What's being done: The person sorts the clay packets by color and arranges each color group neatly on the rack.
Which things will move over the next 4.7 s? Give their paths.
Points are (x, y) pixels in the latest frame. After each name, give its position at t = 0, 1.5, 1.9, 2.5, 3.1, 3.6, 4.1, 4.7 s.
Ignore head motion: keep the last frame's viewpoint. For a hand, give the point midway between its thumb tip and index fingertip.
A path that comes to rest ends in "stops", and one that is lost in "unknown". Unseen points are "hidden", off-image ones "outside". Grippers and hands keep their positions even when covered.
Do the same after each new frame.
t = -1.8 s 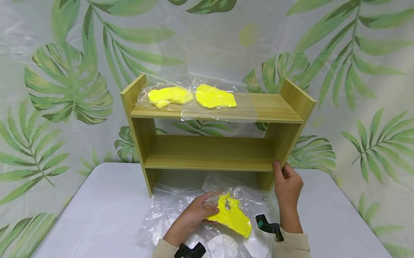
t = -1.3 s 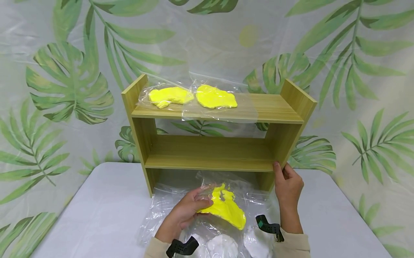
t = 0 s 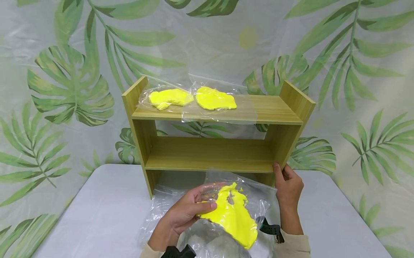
bag of yellow clay: (233, 215) (259, 181) (271, 156) (287, 104) (276, 84) (267, 89) (263, 96) (265, 103)
left hand: (223, 194) (238, 161) (247, 134) (266, 82) (264, 67) (261, 73) (256, 82) (254, 94)

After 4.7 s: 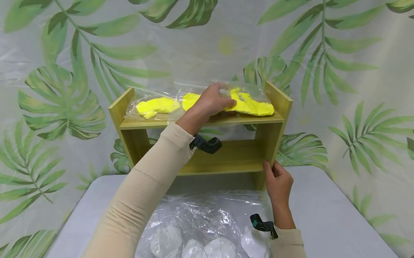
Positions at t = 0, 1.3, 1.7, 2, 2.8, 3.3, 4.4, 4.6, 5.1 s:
left hand: (236, 96) (213, 92) (212, 93) (207, 89) (189, 129) (158, 158) (138, 195) (139, 195) (145, 199)

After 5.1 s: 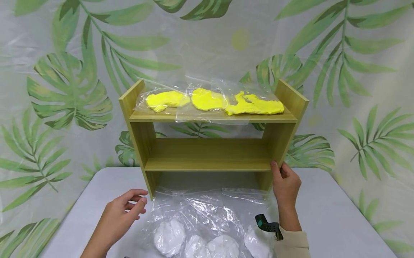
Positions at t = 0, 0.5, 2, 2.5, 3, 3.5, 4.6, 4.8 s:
left hand: (152, 194) (155, 201) (155, 218) (159, 223) (162, 221) (165, 220) (168, 218) (166, 215)

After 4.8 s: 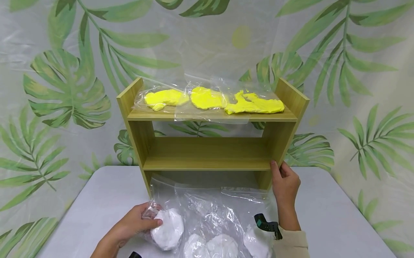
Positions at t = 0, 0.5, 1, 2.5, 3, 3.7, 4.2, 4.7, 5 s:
bag of round white clay: (166, 229) (165, 226) (165, 226) (176, 223) (180, 203) (185, 166) (184, 154) (180, 156) (180, 154)
left hand: (165, 214) (162, 210) (160, 211) (168, 209) (172, 192) (176, 156) (180, 145) (176, 146) (175, 145)

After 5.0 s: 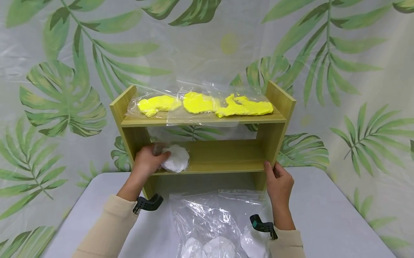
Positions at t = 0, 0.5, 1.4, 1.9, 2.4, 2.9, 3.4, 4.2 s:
left hand: (169, 149) (165, 147) (162, 146) (159, 176) (168, 199) (177, 222) (183, 235) (184, 249)

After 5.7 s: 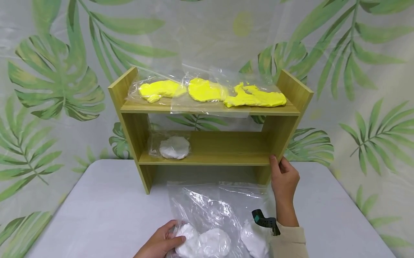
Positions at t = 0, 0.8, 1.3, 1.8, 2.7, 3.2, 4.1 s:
bag of oval white clay: (189, 241) (188, 236) (185, 231) (183, 232) (200, 239) (210, 235) (217, 200)
left hand: (188, 229) (182, 220) (175, 214) (171, 214) (191, 222) (202, 213) (208, 182)

